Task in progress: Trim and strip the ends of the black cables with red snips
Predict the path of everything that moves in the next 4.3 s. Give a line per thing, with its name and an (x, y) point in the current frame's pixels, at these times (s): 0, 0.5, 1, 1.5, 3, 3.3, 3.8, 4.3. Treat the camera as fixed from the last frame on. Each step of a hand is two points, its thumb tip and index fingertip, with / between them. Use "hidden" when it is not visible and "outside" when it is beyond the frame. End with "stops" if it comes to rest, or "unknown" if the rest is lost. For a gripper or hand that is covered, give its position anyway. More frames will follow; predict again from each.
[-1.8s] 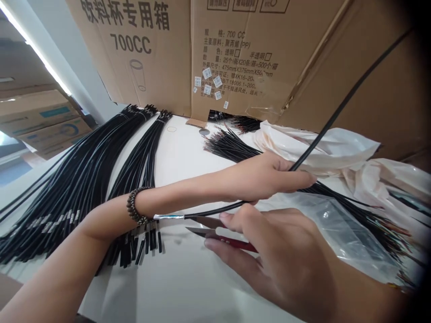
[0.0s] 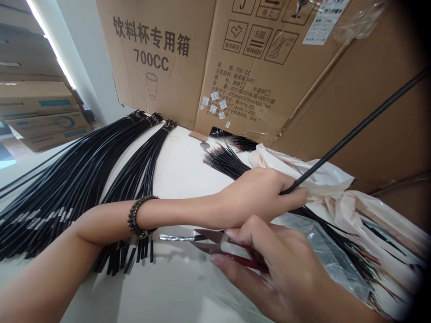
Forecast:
black cable with stripped end: (296, 184) (288, 148) (218, 99) (218, 94) (224, 115) (252, 135) (242, 127) hidden
red snips: (234, 249) (267, 239) (273, 259) (251, 249) (254, 246) (274, 238) (304, 248) (410, 289)
left hand: (324, 193)/(272, 199) (318, 154)/(271, 179) (262, 96)/(258, 139) (253, 100)/(251, 136) (253, 120)/(259, 141) (290, 142)/(276, 169) (301, 136)/(280, 168) unknown
right hand: (223, 253)/(237, 256) (251, 244)/(272, 247) (274, 259)/(285, 262) (255, 249)/(265, 255) (265, 245)/(269, 251) (284, 236)/(289, 247) (318, 249)/(326, 258) (411, 302)/(422, 302)

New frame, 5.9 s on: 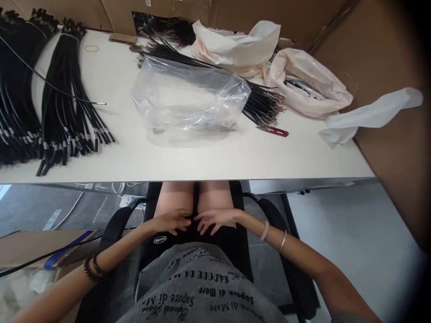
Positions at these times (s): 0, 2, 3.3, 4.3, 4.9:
black cable with stripped end: (44, 80) (18, 85) (103, 141) (100, 80) (109, 83)
red snips: (274, 130) (274, 130) (284, 122) outside (201, 13)
left hand: (192, 210)/(190, 213) (77, 73)/(65, 66) (180, 116)/(187, 146) outside/(157, 26) outside/(168, 38)
right hand: (201, 217)/(199, 216) (265, 149)/(256, 137) (288, 124)/(283, 123) outside outside/(190, 18)

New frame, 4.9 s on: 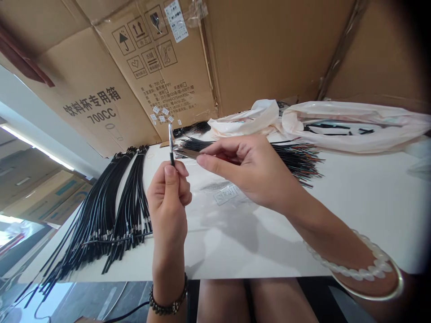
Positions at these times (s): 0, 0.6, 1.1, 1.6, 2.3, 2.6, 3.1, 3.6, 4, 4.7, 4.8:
black cable with stripped end: (145, 234) (147, 233) (147, 231) (147, 232) (124, 247) (109, 224) (106, 205) (137, 164) (147, 112) (153, 109) (156, 108)
red snips: (203, 157) (205, 159) (206, 160) (210, 132) (189, 131) (234, 112) (230, 131) outside (231, 52) (215, 65) (210, 40)
blue-silver foil scrap: hidden hidden hidden hidden (207, 158) (222, 161) (221, 142) (176, 29) (228, 59) hidden hidden
left hand: (169, 162)/(184, 178) (171, 163)/(186, 179) (172, 162)/(187, 177) (174, 165)/(189, 182) (190, 180)/(192, 211) (189, 183)/(194, 178) (192, 161)/(194, 158) (147, 56)/(173, 110) (144, 93)/(164, 127) (150, 101)/(164, 122) (150, 102)/(165, 119)
right hand: (196, 159)/(196, 169) (197, 160)/(199, 173) (197, 158)/(202, 174) (196, 139)/(206, 144) (174, 146)/(185, 152) (212, 120)/(220, 133) (199, 140)/(212, 148) (138, 20)/(168, 62) (220, 41)/(221, 48) (205, 58)/(206, 67) (194, 48)/(198, 64)

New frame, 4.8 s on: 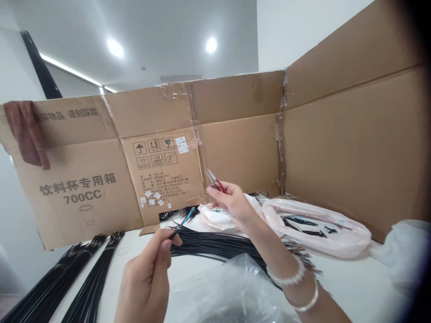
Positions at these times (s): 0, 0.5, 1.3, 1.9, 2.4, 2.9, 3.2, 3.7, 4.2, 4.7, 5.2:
black cable with stripped end: (172, 236) (190, 250) (185, 253) (175, 247) (166, 262) (152, 267) (151, 267) (151, 268) (153, 270) (161, 268) outside
red snips: (218, 184) (225, 209) (209, 215) (200, 292) (231, 226) (230, 225) (233, 233) (222, 237) (221, 237) (210, 234) (227, 211)
blue-silver foil strip: (188, 216) (206, 228) (208, 235) (185, 245) (195, 243) (191, 230) (187, 229) (188, 229) (189, 228) (198, 232) (208, 235)
left hand: (171, 239)/(175, 242) (192, 244)/(190, 255) (192, 256)/(183, 254) (188, 244)/(181, 242) (172, 258)/(172, 256) (168, 251)/(167, 261) (168, 248)/(163, 260) (168, 247)/(163, 260) (170, 252)/(166, 260) (176, 247)/(172, 257) (187, 252)/(182, 262)
right hand: (206, 187)/(206, 190) (212, 226)/(205, 220) (201, 223)/(200, 229) (197, 265)/(204, 280) (206, 231)/(210, 246) (211, 231)/(211, 217) (222, 235)/(221, 227) (211, 243)/(214, 236) (210, 243)/(218, 247) (212, 234)/(210, 231) (218, 210)/(223, 216)

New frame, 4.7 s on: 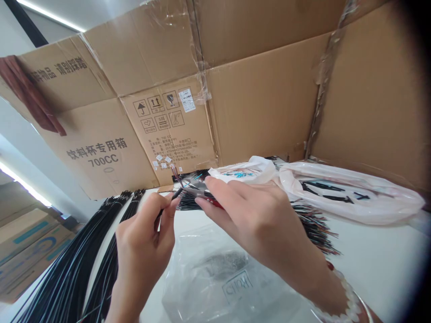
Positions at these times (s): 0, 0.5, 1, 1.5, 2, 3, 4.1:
black cable with stripped end: (158, 223) (123, 282) (166, 228) (188, 227) (164, 199) (168, 233) (147, 197)
red snips: (209, 195) (231, 169) (217, 188) (212, 196) (227, 207) (177, 212) (237, 157)
blue-silver foil strip: (198, 192) (208, 196) (212, 208) (216, 224) (187, 186) (185, 248) hidden
left hand: (173, 205)/(169, 214) (185, 210)/(179, 219) (185, 213)/(179, 224) (183, 223)/(181, 237) (164, 202)/(157, 217) (169, 223)/(165, 228) (138, 195)/(134, 217)
right hand: (210, 195)/(210, 192) (221, 169)/(227, 176) (204, 207)/(218, 202) (208, 226)/(208, 221) (204, 193)/(203, 188) (170, 239)/(178, 237) (224, 160)/(227, 160)

